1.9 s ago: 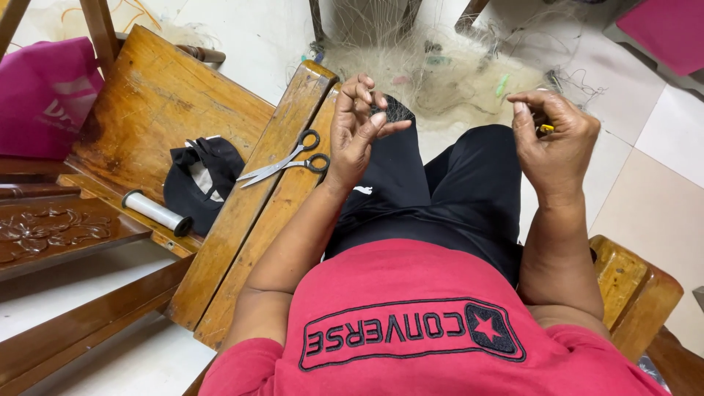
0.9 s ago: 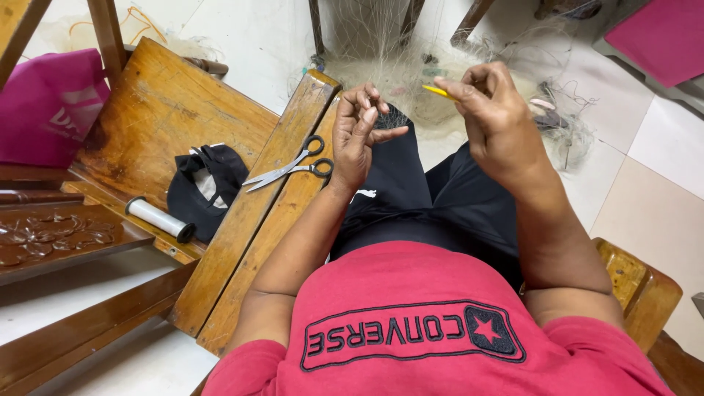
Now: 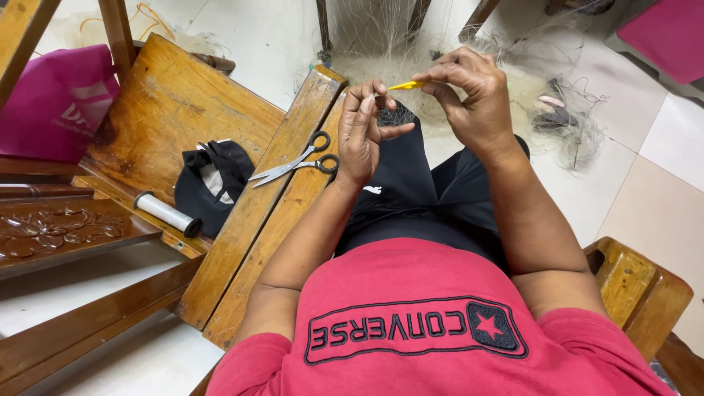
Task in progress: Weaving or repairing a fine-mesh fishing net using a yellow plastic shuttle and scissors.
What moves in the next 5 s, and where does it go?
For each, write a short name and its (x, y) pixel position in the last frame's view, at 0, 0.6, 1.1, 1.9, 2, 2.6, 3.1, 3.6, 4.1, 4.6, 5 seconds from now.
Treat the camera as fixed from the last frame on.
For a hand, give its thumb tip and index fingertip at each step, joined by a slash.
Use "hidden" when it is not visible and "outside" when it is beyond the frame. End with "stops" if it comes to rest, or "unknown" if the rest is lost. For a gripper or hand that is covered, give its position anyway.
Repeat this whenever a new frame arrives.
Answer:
yellow plastic netting shuttle: (409, 85) (351, 96) (308, 320) (328, 348) (328, 348) (347, 312) (360, 319) (361, 328) (374, 331) (430, 312) (431, 313)
fine-mesh fishing net: (416, 64) (452, 83) (422, 78) (411, 82) (412, 80) (415, 79) (424, 80) (419, 81) (410, 84) stops
left hand: (370, 101)/(375, 99) (364, 96)/(375, 95) (356, 95)/(361, 96) (353, 95)/(350, 98) (350, 95)/(348, 94) (358, 69)/(363, 72) (323, 47)/(342, 50) (306, 46)/(317, 44) (322, 59)/(316, 51) (336, 63)/(316, 52) (326, 63)/(310, 53)
right hand: (420, 82)/(417, 76) (366, 94)/(366, 89) (315, 311)/(301, 307) (338, 342)/(325, 339) (337, 343)/(324, 341) (352, 314)/(343, 311) (365, 320)/(357, 317) (368, 327)/(358, 325) (381, 326)/(367, 329) (430, 307)/(418, 310) (430, 307)/(418, 311)

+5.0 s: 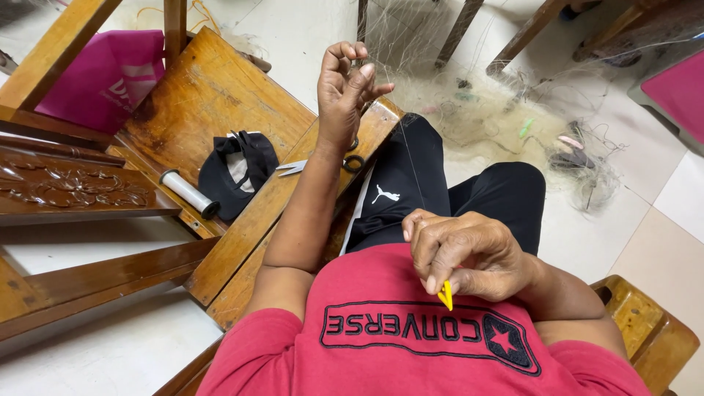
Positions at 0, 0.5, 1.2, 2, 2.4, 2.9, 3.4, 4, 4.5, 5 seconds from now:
yellow plastic netting shuttle: (445, 294) (442, 299) (442, 306) (443, 306) (594, 235) (479, 76) outside (429, 78) (424, 75) (410, 135)
fine-mesh fishing net: (445, 93) (448, 94) (449, 95) (451, 89) (454, 90) (450, 96) (438, 84) (431, 53) (430, 49) (464, 81)
left hand: (370, 67)/(357, 56) (367, 64)/(354, 57) (371, 67)/(358, 56) (383, 67)/(354, 59) (387, 67)/(357, 65) (409, 79)/(381, 82) (389, 70)/(359, 71) (396, 75)/(367, 73) (402, 79)/(373, 77) (410, 83)/(381, 82)
right hand: (446, 287)/(432, 292) (443, 291)/(429, 296) (444, 298)/(430, 303) (445, 299)/(431, 304) (606, 240)/(577, 229) unknown

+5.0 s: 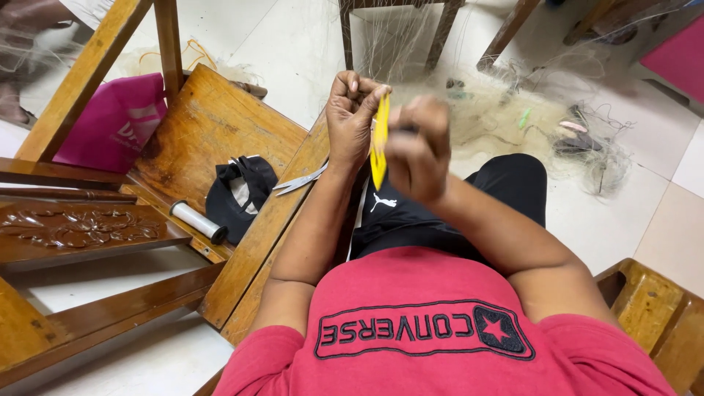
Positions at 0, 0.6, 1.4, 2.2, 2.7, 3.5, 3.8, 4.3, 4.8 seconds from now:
yellow plastic netting shuttle: (381, 137) (431, 182) (443, 192) (416, 203) (398, 215) (390, 222) (389, 221) (435, 117) (424, 103)
fine-mesh fishing net: (435, 79) (439, 95) (434, 98) (437, 99) (443, 98) (446, 97) (443, 97) (429, 92) (414, 82)
left hand: (383, 88)/(356, 91) (387, 95)/(362, 95) (386, 92)/(362, 95) (379, 103)/(352, 68) (390, 114)/(385, 99) (394, 111)/(400, 103) (396, 116)/(411, 111) (394, 115)/(397, 120) (383, 110)/(386, 119)
right hand: (390, 138)/(390, 141) (412, 185)/(405, 169) (423, 185)/(414, 186) (404, 200)/(393, 188) (388, 209)/(376, 191) (382, 211)/(365, 189) (381, 211)/(364, 188) (443, 116)/(434, 112) (419, 95)/(427, 88)

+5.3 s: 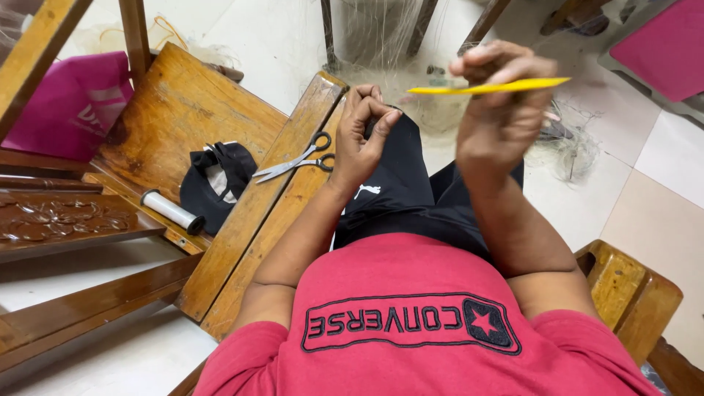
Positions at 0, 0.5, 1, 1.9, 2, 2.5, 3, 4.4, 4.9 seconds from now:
yellow plastic netting shuttle: (489, 87) (476, 116) (509, 90) (452, 166) (442, 170) (436, 172) (423, 183) (522, 128) (408, 193)
fine-mesh fishing net: (412, 75) (418, 83) (424, 81) (429, 82) (432, 82) (434, 79) (434, 83) (428, 80) (431, 78)
left hand: (395, 115)/(392, 122) (396, 110)/(392, 96) (398, 100)/(394, 103) (393, 102)/(392, 78) (389, 98)/(399, 75) (370, 104)/(380, 57) (383, 106)/(387, 72) (374, 63)/(380, 65) (397, 102)/(393, 85)
right hand: (490, 84)/(490, 83) (448, 129)/(443, 124) (460, 89)/(457, 88) (423, 161)/(420, 164) (414, 169)/(413, 172) (423, 171)/(416, 172) (409, 178)/(401, 179) (487, 133)/(484, 131) (384, 180)/(381, 174)

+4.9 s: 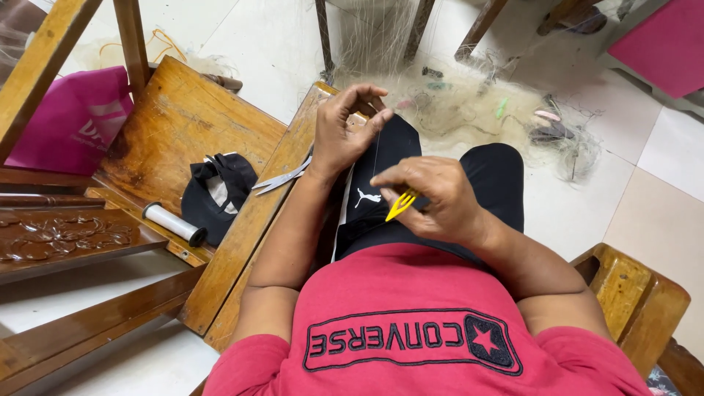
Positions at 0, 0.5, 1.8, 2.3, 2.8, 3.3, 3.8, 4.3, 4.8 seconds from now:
yellow plastic netting shuttle: (403, 204) (424, 93) (476, 143) (434, 197) (423, 200) (433, 151) (411, 102) (443, 106) (423, 117)
fine-mesh fishing net: (424, 86) (397, 70) (424, 87) (430, 86) (428, 85) (421, 87) (396, 80) (411, 84) (415, 82)
left hand: (391, 110)/(386, 94) (360, 78)/(378, 94) (368, 78)/(391, 95) (376, 79)/(395, 93) (380, 89)/(382, 86) (378, 113)/(381, 120) (368, 108)/(371, 115) (388, 123)/(386, 132) (396, 124)/(399, 114)
right hand: (378, 191)/(375, 185) (410, 75)/(405, 63) (478, 138)/(480, 130) (414, 196)/(406, 188) (409, 187)/(400, 184) (440, 136)/(410, 135) (404, 82)/(411, 83) (446, 101)/(446, 96) (410, 131)/(408, 124)

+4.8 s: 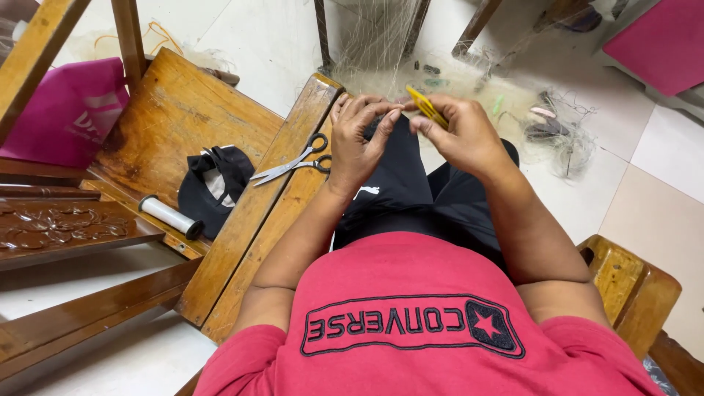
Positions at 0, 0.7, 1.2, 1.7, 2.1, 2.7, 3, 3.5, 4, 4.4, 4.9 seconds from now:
yellow plastic netting shuttle: (426, 107) (479, 88) (405, 147) (414, 168) (352, 173) (329, 201) (339, 220) (307, 225) (311, 233) stops
black-handled scissors: (294, 164) (294, 164) (294, 164) (294, 164) (294, 164) (300, 152) (358, 179) (409, 157) (405, 124) (396, 104) (396, 100)
left hand: (399, 113)/(402, 104) (381, 92)/(380, 91) (392, 153)/(398, 122) (413, 179)/(413, 164) (362, 179)/(375, 186) (334, 206)/(358, 202) (346, 220)/(365, 213) (319, 230)/(343, 218) (320, 237)/(342, 224) stops
right hand: (413, 121)/(411, 114) (449, 102)/(444, 95) (402, 159)/(392, 148) (388, 183)/(377, 166) (400, 157)/(385, 142) (327, 166)/(320, 152) (378, 190)/(370, 170) (421, 182)/(411, 166) (432, 151)/(406, 137) (423, 133)/(398, 119) (421, 131)/(399, 116)

